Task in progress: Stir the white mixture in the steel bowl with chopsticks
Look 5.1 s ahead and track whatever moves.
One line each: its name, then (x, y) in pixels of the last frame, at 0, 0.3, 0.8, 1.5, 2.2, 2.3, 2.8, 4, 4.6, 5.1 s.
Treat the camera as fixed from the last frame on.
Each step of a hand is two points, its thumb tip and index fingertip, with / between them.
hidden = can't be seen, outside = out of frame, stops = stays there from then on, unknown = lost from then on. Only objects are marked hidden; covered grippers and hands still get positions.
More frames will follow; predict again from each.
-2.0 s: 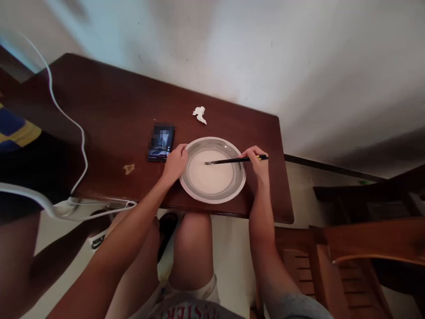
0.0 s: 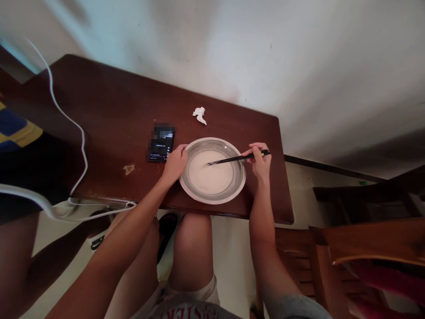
pair of black chopsticks: (239, 158) (231, 164) (234, 160) (234, 164) (238, 160) (241, 164) (234, 166) (237, 164) (236, 160) (240, 163)
right hand: (254, 146)/(251, 147) (247, 148)/(243, 152) (250, 148)/(245, 150) (253, 147)/(246, 154) (256, 147)/(248, 152) (259, 146)/(251, 153) (252, 148)/(244, 154) (254, 147)/(246, 154) (253, 147)/(246, 150) (258, 146)/(250, 151)

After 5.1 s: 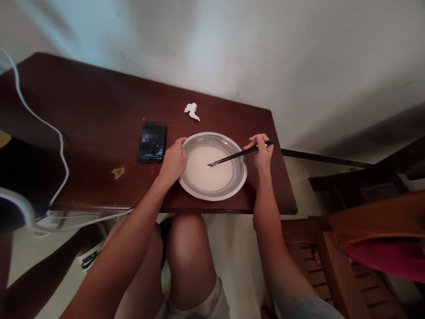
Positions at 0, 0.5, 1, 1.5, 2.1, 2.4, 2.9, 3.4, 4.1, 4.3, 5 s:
pair of black chopsticks: (240, 154) (234, 158) (229, 157) (234, 151) (238, 156) (240, 151) (241, 156) (231, 159) (242, 155) (229, 154) (231, 158)
right hand: (257, 134)/(249, 141) (251, 136)/(243, 144) (246, 139)/(239, 143) (250, 136)/(243, 141) (254, 135)/(246, 145) (258, 134)/(250, 142) (257, 134)/(249, 144) (247, 137)/(241, 146) (258, 134)/(249, 142) (247, 136)/(240, 140) (249, 136)/(242, 145)

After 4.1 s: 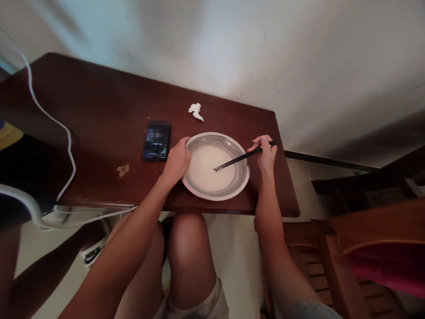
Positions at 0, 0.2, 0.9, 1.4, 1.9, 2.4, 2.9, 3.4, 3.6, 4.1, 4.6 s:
pair of black chopsticks: (245, 156) (233, 154) (235, 158) (232, 157) (238, 151) (243, 155) (236, 158) (230, 157) (242, 152) (237, 158) (230, 156)
right hand: (262, 135)/(253, 142) (251, 137)/(243, 141) (253, 137)/(245, 146) (251, 138)/(243, 142) (255, 136)/(248, 141) (261, 135)/(253, 144) (254, 137)/(247, 147) (249, 139)/(242, 146) (261, 134)/(252, 144) (256, 136)/(248, 146) (249, 139)/(243, 146)

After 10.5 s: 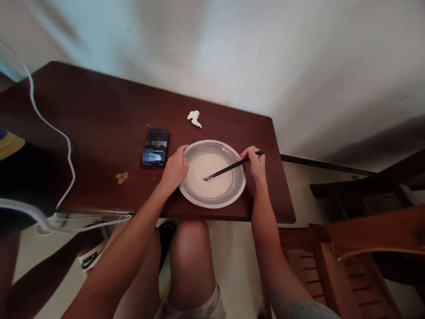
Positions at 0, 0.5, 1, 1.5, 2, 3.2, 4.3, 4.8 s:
pair of black chopsticks: (233, 166) (228, 164) (235, 159) (240, 161) (235, 166) (232, 166) (240, 161) (235, 167)

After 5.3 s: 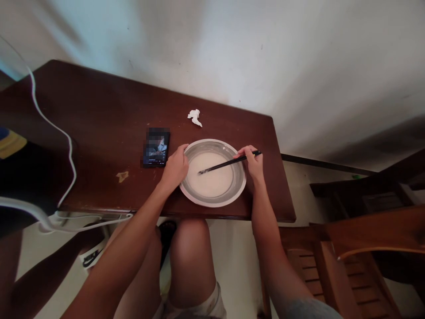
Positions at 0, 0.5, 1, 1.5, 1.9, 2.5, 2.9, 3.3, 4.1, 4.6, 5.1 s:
pair of black chopsticks: (230, 162) (236, 158) (240, 161) (234, 165) (235, 164) (240, 162) (240, 163) (237, 163) (233, 164) (237, 158) (241, 162)
right hand: (247, 146)/(241, 153) (253, 144)/(246, 151) (256, 144)/(249, 152) (251, 145)/(245, 152) (253, 143)/(246, 151) (256, 143)/(248, 151) (255, 143)/(248, 151) (255, 142)/(247, 152) (250, 145)/(244, 153) (254, 143)/(246, 150) (258, 143)/(250, 151)

